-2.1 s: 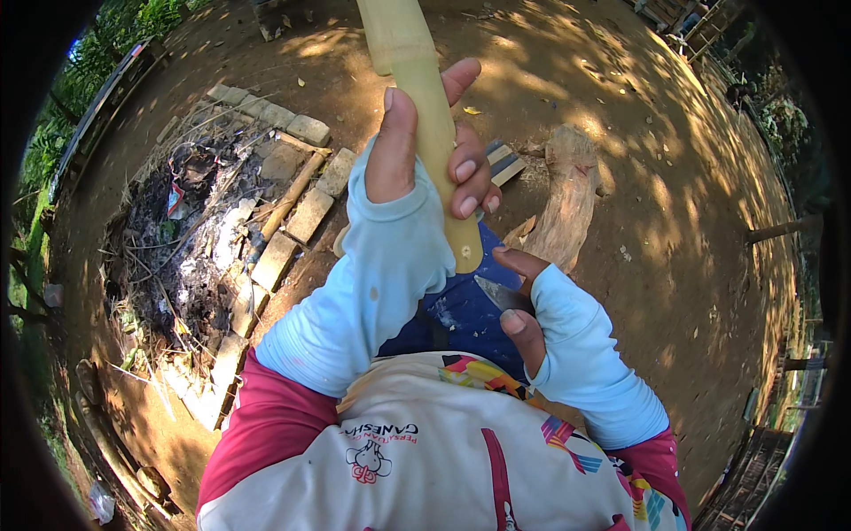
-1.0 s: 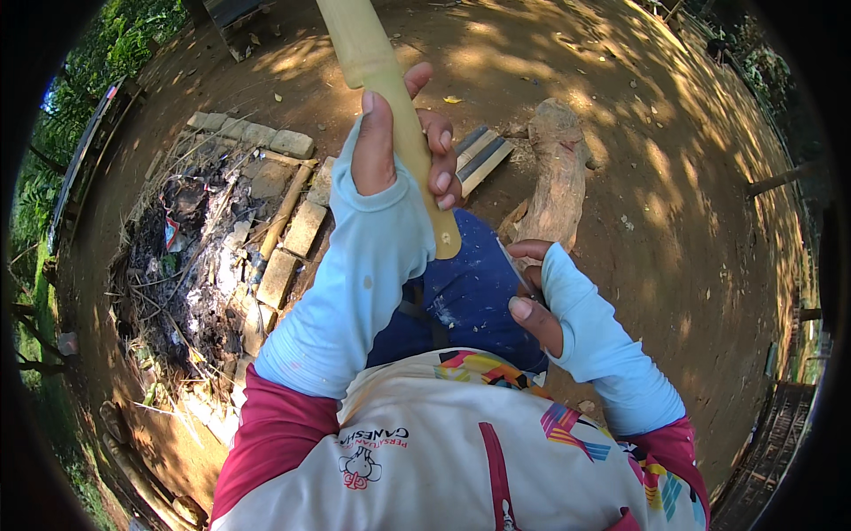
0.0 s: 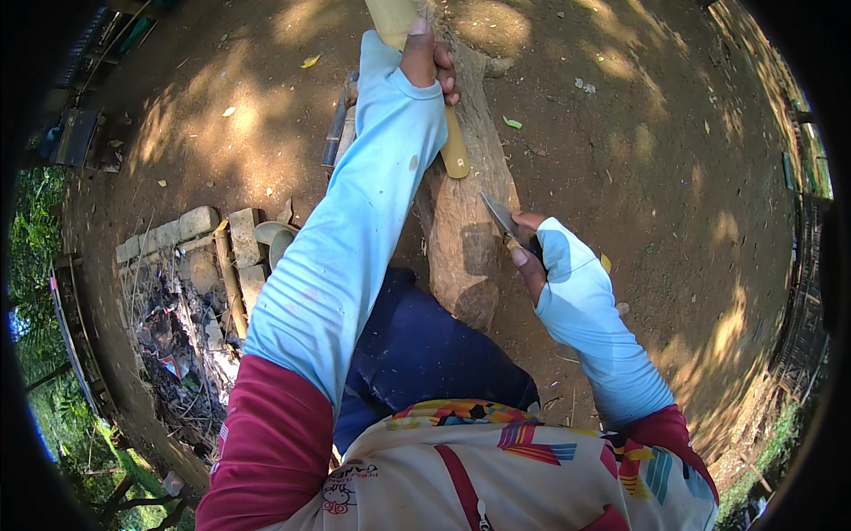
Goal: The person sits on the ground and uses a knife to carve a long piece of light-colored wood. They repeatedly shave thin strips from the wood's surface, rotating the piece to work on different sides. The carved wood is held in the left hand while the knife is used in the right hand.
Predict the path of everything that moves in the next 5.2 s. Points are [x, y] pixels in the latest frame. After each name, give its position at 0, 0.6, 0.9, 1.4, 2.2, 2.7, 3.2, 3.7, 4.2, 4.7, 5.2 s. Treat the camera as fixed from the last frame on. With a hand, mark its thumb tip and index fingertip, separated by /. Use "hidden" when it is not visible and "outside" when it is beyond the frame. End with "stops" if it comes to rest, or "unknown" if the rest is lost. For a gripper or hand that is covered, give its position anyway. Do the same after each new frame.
light-colored carved bamboo piece: [410, 46] hidden hidden hidden hidden [458, 140] [458, 140] [452, 134] [453, 130] [457, 127] [450, 123]
small knife with dark handle: [508, 228] [498, 205] [497, 203] [496, 203] [492, 198] [494, 196] [494, 194] [486, 187] stops
right hand: [524, 253]/[523, 223] [509, 222]/[506, 193] [509, 220]/[502, 194] [509, 221]/[502, 192] [510, 215]/[508, 203] [510, 217]/[510, 197] [506, 213]/[503, 201] [507, 216]/[506, 197] [501, 212]/[507, 201] [501, 216]/[510, 213] [500, 216]/[514, 219]

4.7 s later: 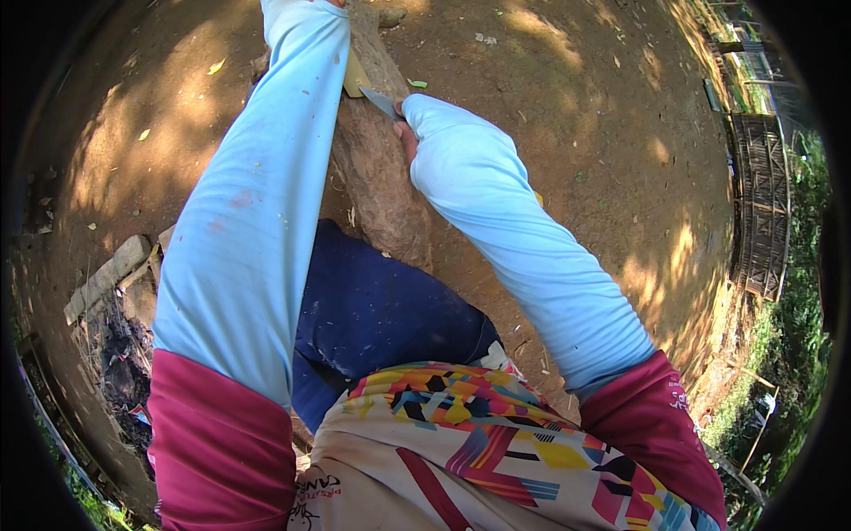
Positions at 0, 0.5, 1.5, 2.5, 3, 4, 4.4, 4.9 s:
small knife with dark handle: [388, 109] [385, 106] [384, 101] [392, 85] [397, 101] [393, 100] [389, 98] [382, 102]
left hand: outside outside outside/[324, 10] outside/[319, 2] outside outside outside outside/[306, 11]
right hand: [407, 129]/[416, 126] [405, 128]/[422, 130] [405, 113]/[419, 127] [430, 100]/[430, 98] [418, 116]/[416, 102] [419, 114]/[418, 104] [410, 114]/[414, 119] [407, 122]/[425, 134]

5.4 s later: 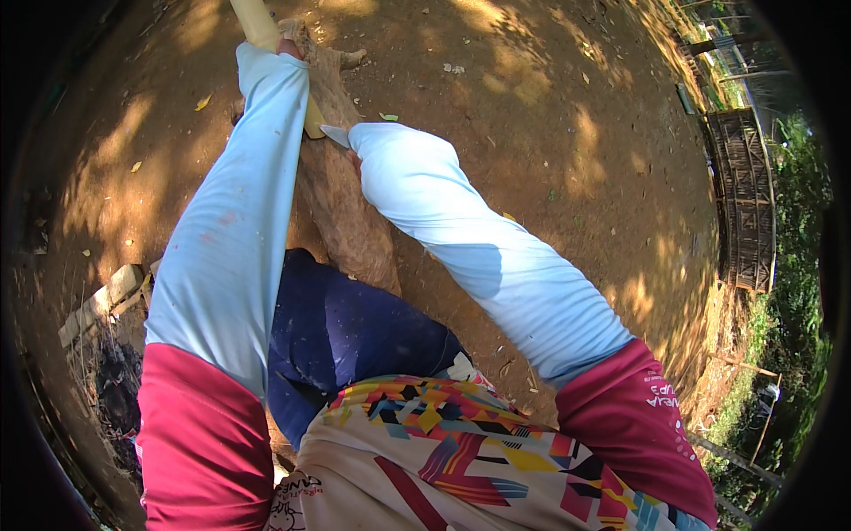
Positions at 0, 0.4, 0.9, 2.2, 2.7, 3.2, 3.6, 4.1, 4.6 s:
light-colored carved bamboo piece: [311, 109] [313, 113] [199, 122] hidden [101, 440] [145, 399] [215, 456] [223, 474] [224, 476]
small knife with dark handle: [342, 137] [370, 141] [333, 171] outside [187, 373] [159, 316] [196, 295] [239, 465] [224, 453]
left hand: [287, 39]/[265, 52] [284, 32]/[276, 48] [204, 100]/[203, 120] unknown
right hand: [343, 152]/[364, 176] [379, 158]/[399, 153] [302, 197]/[320, 172] outside [184, 430]/[156, 348] [164, 391]/[151, 331] [208, 377]/[170, 260] [291, 473]/[212, 461] [299, 447]/[215, 473]

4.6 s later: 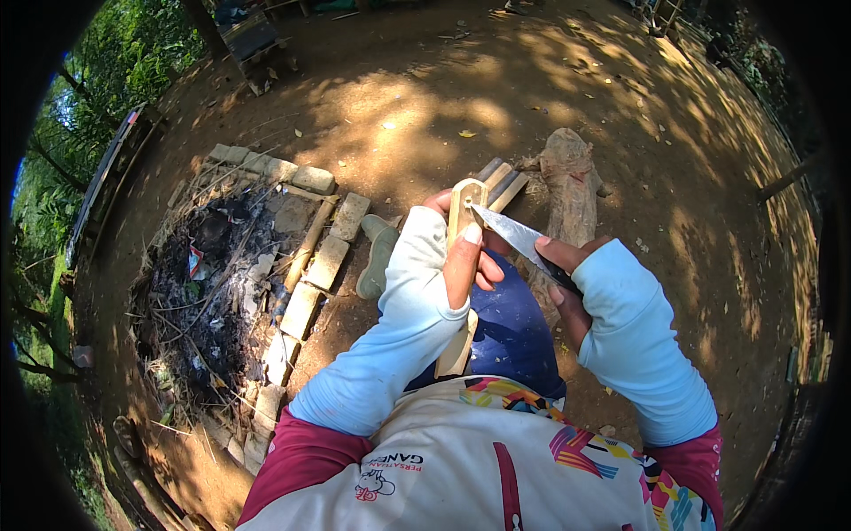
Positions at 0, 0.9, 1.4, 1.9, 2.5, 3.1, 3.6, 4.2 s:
light-colored carved bamboo piece: [464, 285] [450, 226] [456, 210] [382, 318] [411, 297] [418, 255] [410, 284] [413, 296]
small knife with dark handle: [543, 256] [519, 294] [505, 226] [487, 244] [505, 240] [514, 268] [475, 254] [474, 258]
left hand: [470, 222]/[468, 198] [465, 230]/[467, 203] [453, 215]/[460, 203] [450, 259]/[452, 255] [447, 229]/[453, 225] [417, 176]/[434, 171] [406, 198]/[426, 195] [406, 207]/[430, 205]
right hand: [572, 288]/[550, 250] [543, 293]/[496, 282] [542, 262]/[526, 229] [507, 255]/[528, 256] [509, 254]/[504, 253] [521, 294]/[508, 245] [493, 290]/[479, 235] [502, 294]/[478, 235]

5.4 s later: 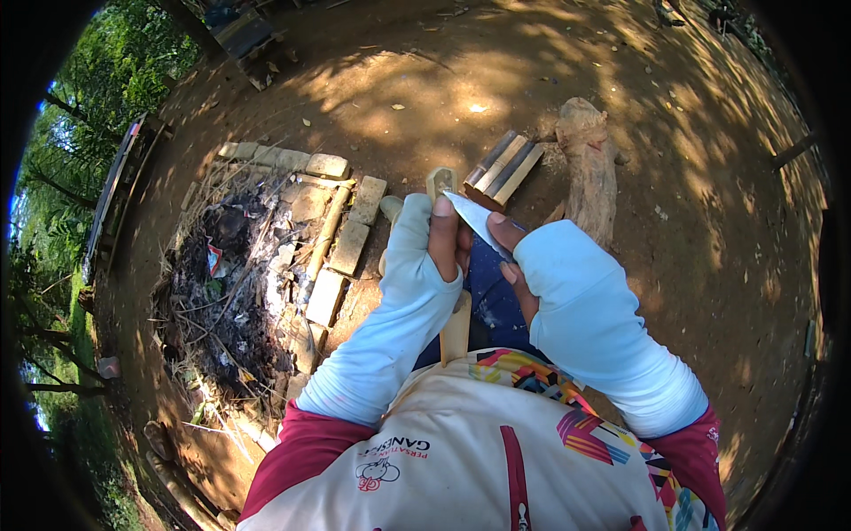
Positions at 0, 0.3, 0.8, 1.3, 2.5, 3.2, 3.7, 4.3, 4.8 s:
light-colored carved bamboo piece: [459, 285] [453, 274] [457, 279] [458, 296] [481, 230] [507, 289] [430, 317] [456, 324] [455, 273]
small knife with dark handle: [495, 234] [498, 244] [493, 249] [486, 257] [542, 237] [513, 290] [643, 181] [515, 214] [496, 186]
left hand: [441, 199]/[457, 217] [439, 202]/[455, 208] [438, 208]/[463, 204] [440, 208]/[455, 224] [503, 249]/[460, 253] [514, 306]/[500, 296] [505, 255]/[483, 242] [488, 248]/[482, 231] [458, 212]/[469, 200]
right hand: [522, 269]/[499, 225] [527, 271]/[507, 231] [517, 274]/[499, 231] [510, 281]/[493, 237] [546, 258]/[562, 244] [561, 266]/[586, 224] [626, 213]/[621, 159] [487, 222]/[491, 193] [473, 188]/[476, 188]

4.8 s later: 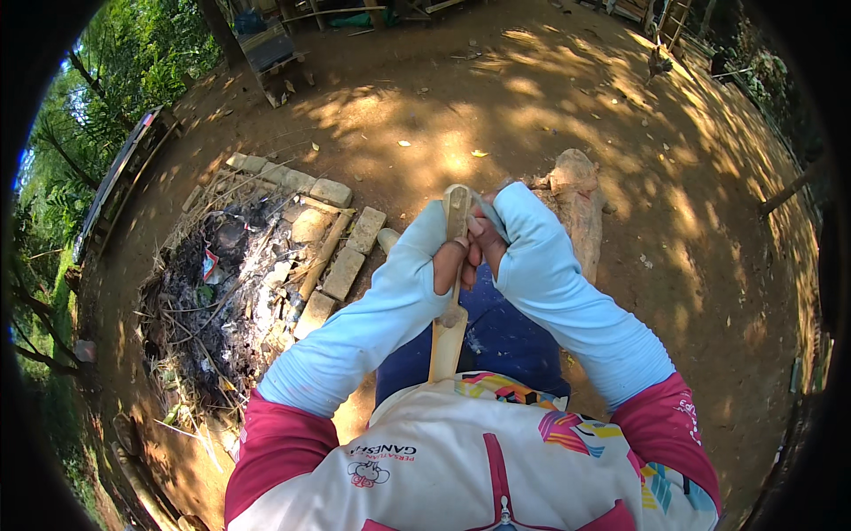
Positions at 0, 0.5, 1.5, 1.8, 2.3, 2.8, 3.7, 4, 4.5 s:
light-colored carved bamboo piece: [453, 292] [444, 275] [442, 293] [439, 292] [442, 294] [443, 298] [441, 298] [449, 302] [448, 302]
small knife with dark handle: [495, 220] [492, 274] [453, 298] [451, 291] [459, 269] [462, 284] [513, 251] [514, 233] [475, 224]
left hand: [461, 240]/[471, 232] [434, 231]/[456, 210] [415, 263]/[447, 244] [412, 252]/[438, 245] [426, 244]/[441, 238] [430, 245]/[449, 242] [475, 257]/[460, 245] [490, 268]/[477, 233] [457, 209]/[469, 206]
right hand: [476, 220]/[478, 221] [497, 294]/[481, 262] [466, 322]/[453, 283] [466, 316]/[453, 279] [488, 304]/[462, 268] [478, 310]/[467, 272] [509, 278]/[519, 227] [480, 252]/[486, 215] [465, 237]/[453, 226]

